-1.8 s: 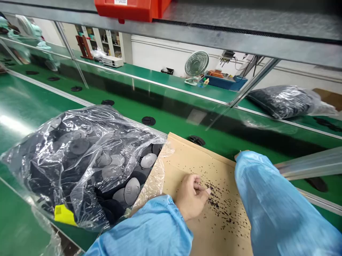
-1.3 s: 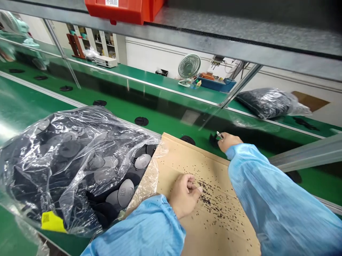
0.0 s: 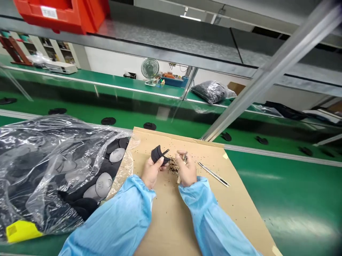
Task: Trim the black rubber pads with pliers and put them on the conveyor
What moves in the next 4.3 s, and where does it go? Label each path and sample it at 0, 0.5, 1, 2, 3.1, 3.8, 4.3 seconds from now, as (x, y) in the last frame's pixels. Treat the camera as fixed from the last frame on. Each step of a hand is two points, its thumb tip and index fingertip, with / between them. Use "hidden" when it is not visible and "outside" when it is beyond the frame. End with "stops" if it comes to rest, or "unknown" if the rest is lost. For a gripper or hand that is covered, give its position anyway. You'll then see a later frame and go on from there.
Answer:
small metal cutting pliers: (184, 158) (185, 158) (173, 166) (177, 165) (175, 166) (169, 166) (169, 167)
black rubber pad with stem: (158, 155) (166, 160) (159, 161) (159, 161) (160, 156) (163, 160) (165, 161)
left hand: (165, 157)/(164, 154) (167, 163)/(164, 157) (159, 159)/(155, 155) (159, 159)/(157, 155) (162, 158)/(160, 156) (164, 161)/(165, 157) (164, 164)/(167, 158)
right hand: (175, 155)/(177, 153) (181, 160)/(183, 150) (172, 170)/(169, 160) (176, 166)/(173, 159) (174, 168)/(172, 159) (173, 173)/(170, 162) (174, 174)/(169, 166)

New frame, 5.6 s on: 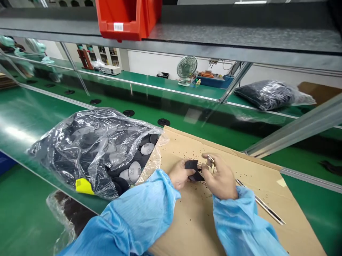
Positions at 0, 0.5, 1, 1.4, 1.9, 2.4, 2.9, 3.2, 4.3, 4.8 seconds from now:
small metal cutting pliers: (211, 162) (210, 155) (208, 148) (216, 174) (216, 178) (213, 176) (217, 177) (216, 180) (207, 171) (209, 123)
black rubber pad with stem: (193, 169) (191, 166) (188, 164) (197, 174) (196, 175) (197, 176) (200, 177) (197, 171) (190, 166) (196, 131)
flat black oval pad: hidden hidden (194, 147) (198, 168) (197, 169) (198, 170) (201, 172) (197, 169) (191, 161) (196, 130)
right hand: (202, 165)/(198, 156) (148, 152)/(145, 144) (195, 147)/(197, 148) (206, 170)/(207, 171) (207, 172)/(207, 172) (202, 173)/(205, 168) (203, 174)/(207, 174) (205, 176)/(203, 170) (200, 167)/(198, 164) (206, 124)/(206, 122)

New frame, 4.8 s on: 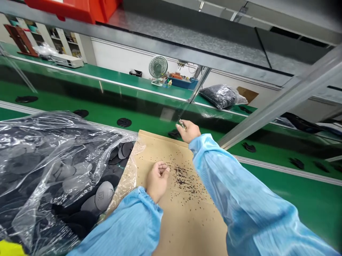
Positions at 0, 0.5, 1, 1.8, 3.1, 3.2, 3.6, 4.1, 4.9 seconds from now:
small metal cutting pliers: (182, 124) hidden hidden (192, 180) (185, 182) (185, 182) (183, 181) (187, 181) (186, 189)
left hand: (170, 168)/(165, 163) (170, 170)/(168, 165) (170, 169)/(170, 166) (165, 164)/(178, 174) (171, 170)/(168, 163) (171, 171)/(168, 163) (170, 170)/(167, 162) (171, 170)/(167, 160) (168, 167)/(164, 162)

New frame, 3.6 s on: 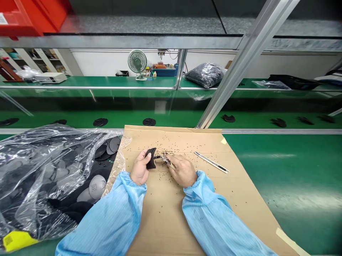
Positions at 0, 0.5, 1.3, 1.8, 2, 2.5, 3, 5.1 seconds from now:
small metal cutting pliers: (167, 161) (170, 160) (166, 166) (160, 167) (160, 167) (159, 168) (167, 165) (148, 151)
black rubber pad with stem: (151, 159) (152, 157) (150, 156) (150, 162) (150, 163) (151, 163) (151, 161) (147, 152)
right hand: (170, 163)/(165, 157) (169, 162)/(166, 155) (162, 168)/(158, 160) (160, 170)/(157, 161) (160, 170)/(157, 161) (164, 172)/(158, 166) (164, 166)/(159, 159) (144, 155)/(141, 150)

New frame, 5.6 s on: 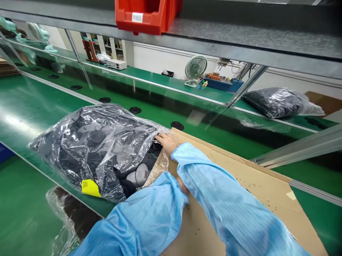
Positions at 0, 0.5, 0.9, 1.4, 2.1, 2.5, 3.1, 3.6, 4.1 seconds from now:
small metal cutting pliers: (194, 156) (183, 145) (234, 187) (231, 189) (235, 192) (234, 192) (235, 192) (233, 199) (230, 192)
black rubber pad with stem: (198, 168) (199, 169) (199, 170) (204, 183) (204, 185) (204, 186) (204, 181) (207, 181) (204, 180)
flat black oval pad: hidden (173, 142) (217, 174) (202, 174) (205, 178) (206, 179) (204, 176) (206, 179) (204, 175)
right hand: (164, 143)/(156, 138) (181, 147)/(175, 139) (226, 183)/(225, 173) (225, 188)/(223, 179) (224, 186)/(223, 181) (220, 189)/(221, 181) (223, 188)/(221, 182) (224, 192)/(221, 189) (220, 187)/(218, 180)

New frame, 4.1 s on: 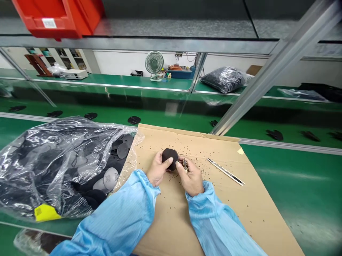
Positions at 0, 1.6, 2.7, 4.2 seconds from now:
small metal cutting pliers: (185, 165) (203, 116) (187, 162) (179, 166)
black rubber pad with stem: (170, 162) (158, 117) stops
flat black oval pad: (169, 158) (158, 116) stops
black rubber pad with stem: (214, 124) hidden (164, 158) (168, 160)
right hand: (177, 164)/(176, 158) (199, 117)/(200, 117) (183, 162)/(185, 155) (182, 169)/(178, 162)

